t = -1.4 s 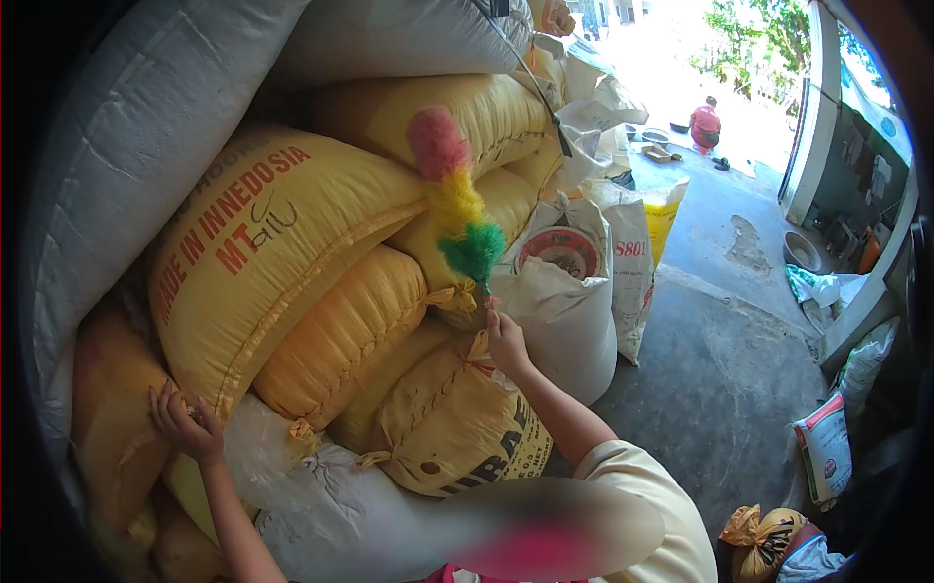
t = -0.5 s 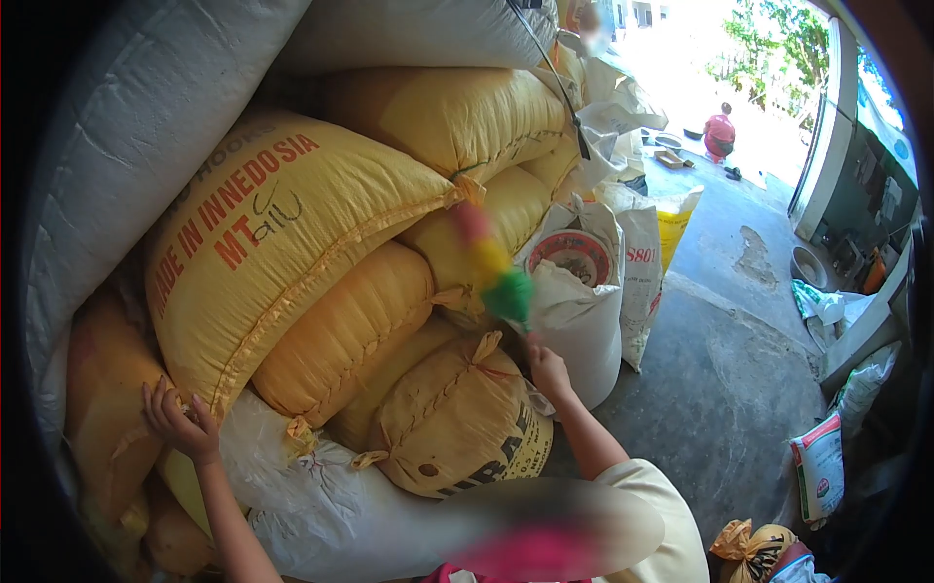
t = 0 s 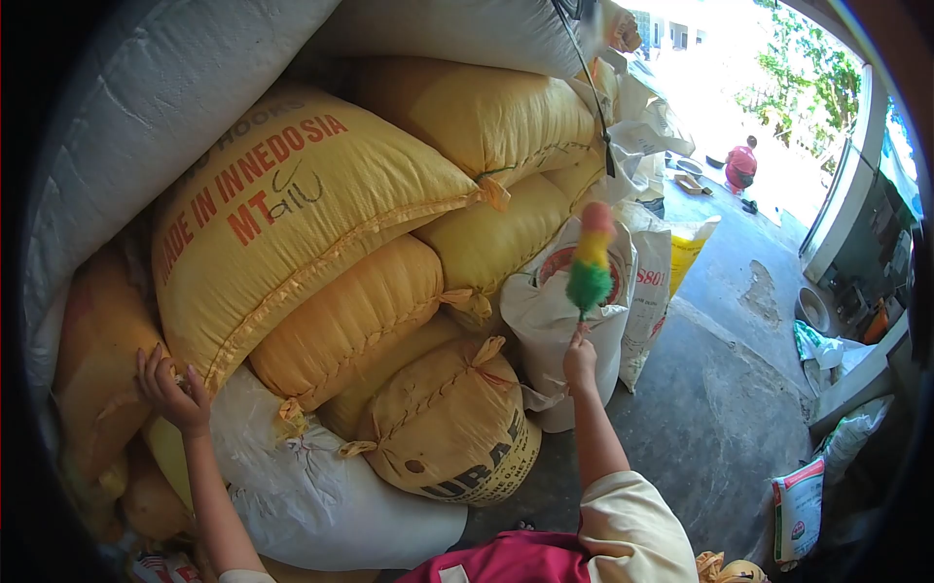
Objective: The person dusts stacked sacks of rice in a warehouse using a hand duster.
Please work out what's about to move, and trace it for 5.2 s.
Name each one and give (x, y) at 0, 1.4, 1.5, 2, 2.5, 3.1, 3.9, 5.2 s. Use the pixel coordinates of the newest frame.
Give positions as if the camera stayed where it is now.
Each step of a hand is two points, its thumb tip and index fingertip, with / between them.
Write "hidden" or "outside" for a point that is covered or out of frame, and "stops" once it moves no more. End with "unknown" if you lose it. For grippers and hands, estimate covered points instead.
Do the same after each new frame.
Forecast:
pink, yellow and green hand duster: (593, 257) (489, 342) (493, 337) (538, 413) (537, 412) (569, 434) (561, 439) (542, 438)
left hand: (184, 365)/(168, 358) (185, 367)/(169, 362) (185, 367)/(168, 361) (196, 364)/(178, 356) (469, 400)/(457, 371) (480, 394)/(473, 369) stops
right hand: (569, 329)/(560, 350) (526, 420)/(530, 424) (531, 423)/(535, 427) (583, 472)/(589, 476) (573, 480)/(573, 486) (549, 477)/(542, 488) (555, 481)/(550, 491) (513, 482)/(500, 489)

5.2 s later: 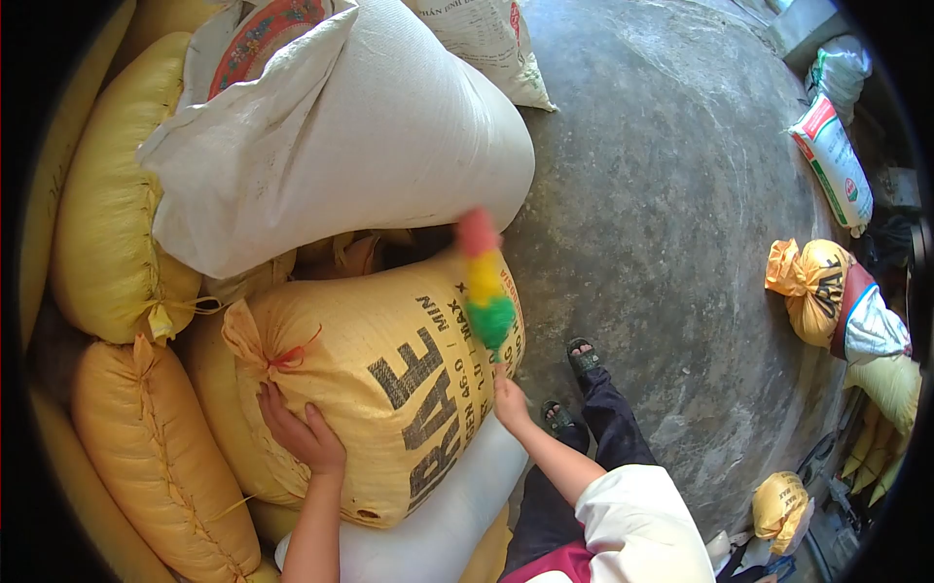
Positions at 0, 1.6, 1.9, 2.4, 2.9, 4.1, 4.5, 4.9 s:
pink, yellow and green hand duster: (486, 284) (566, 391) (593, 341) (714, 418) (676, 234) (421, 26) (466, 40) outside
left hand: (308, 405)/(272, 385) (304, 404)/(273, 389) (299, 400)/(269, 388) (362, 412)/(302, 395) (302, 411)/(260, 397) (295, 407)/(256, 388) (297, 405)/(256, 388) (301, 402)/(248, 380)
right hand: (501, 379)/(497, 394) (548, 429)/(540, 442) (592, 423)/(580, 434) (665, 493)/(646, 495) (689, 408)/(674, 410) (489, 121)/(493, 145) (551, 118)/(554, 137) (538, 6)/(553, 36)

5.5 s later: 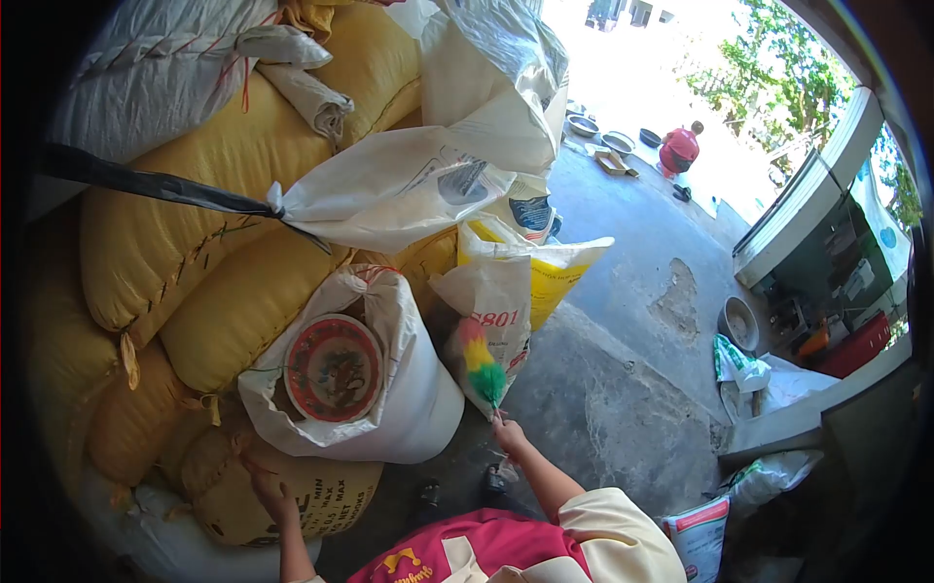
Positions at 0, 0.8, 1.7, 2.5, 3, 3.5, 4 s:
pink, yellow and green hand duster: (480, 361) (554, 258) (591, 272) (419, 347) (479, 297) (436, 300) (184, 323)
left hand: (283, 488)/(257, 469) (373, 433)/(319, 432) (367, 431)/(326, 432) (377, 428)/(336, 421) (378, 429)/(334, 417) (386, 442)/(335, 426) (285, 463)/(254, 448)
right hand: (492, 417)/(495, 432) (562, 343)/(553, 356) (588, 347)/(581, 362) (499, 378)/(506, 378) (519, 375)/(519, 377) (515, 342)/(526, 345) (310, 338)/(326, 336)

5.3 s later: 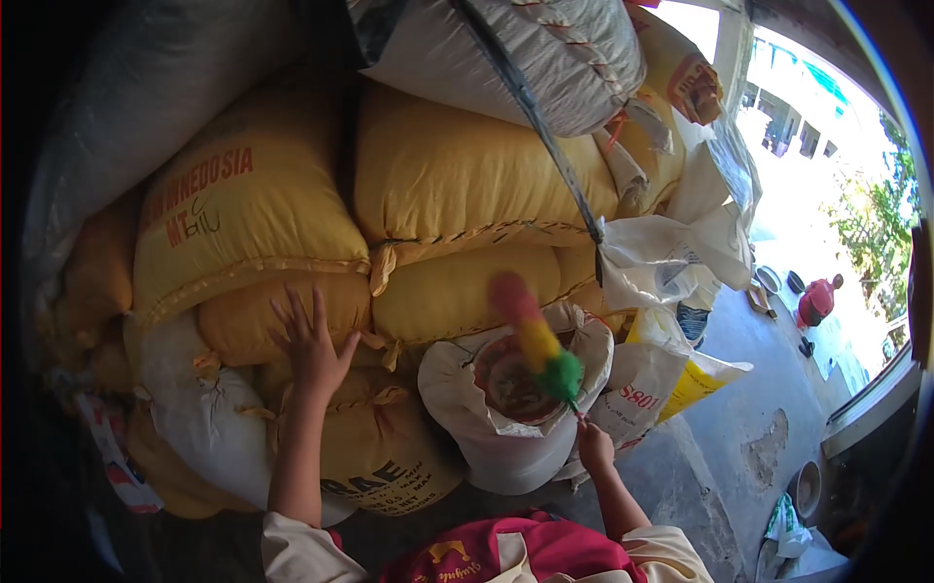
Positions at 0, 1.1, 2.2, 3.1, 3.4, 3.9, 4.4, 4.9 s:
pink, yellow and green hand duster: (539, 344) (479, 368) (446, 353) (470, 362) (470, 362) hidden hidden hidden
right hand: (582, 425)/(585, 432) (560, 424)/(569, 427) (594, 387)/(594, 382) (843, 407)/(849, 405) (760, 478)/(766, 473) (782, 476)/(784, 480) (803, 422)/(804, 421) (808, 421)/(807, 424)

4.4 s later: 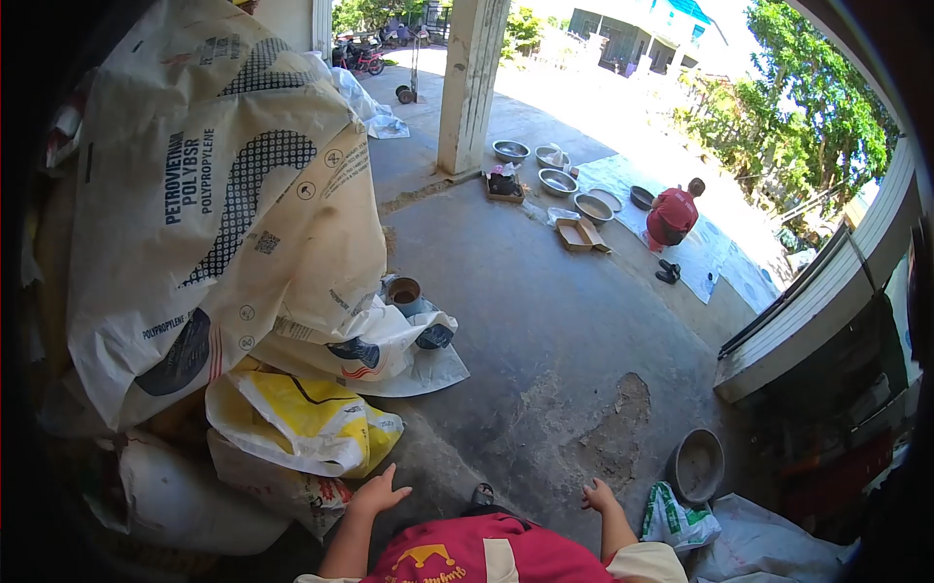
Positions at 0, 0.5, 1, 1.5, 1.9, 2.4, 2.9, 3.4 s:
left hand: (408, 490)/(386, 463) (444, 457)/(422, 432) (436, 439)/(413, 414) (431, 434)/(407, 411) (426, 440)/(403, 418) (420, 449)/(394, 427) (416, 453)/(389, 433) unknown
right hand: (582, 487)/(593, 476) (603, 477)/(612, 471) (590, 465)/(599, 458) (594, 465)/(603, 458) (588, 453)/(597, 446) (584, 453)/(593, 447) (579, 451)/(587, 446) (580, 447)/(587, 443)

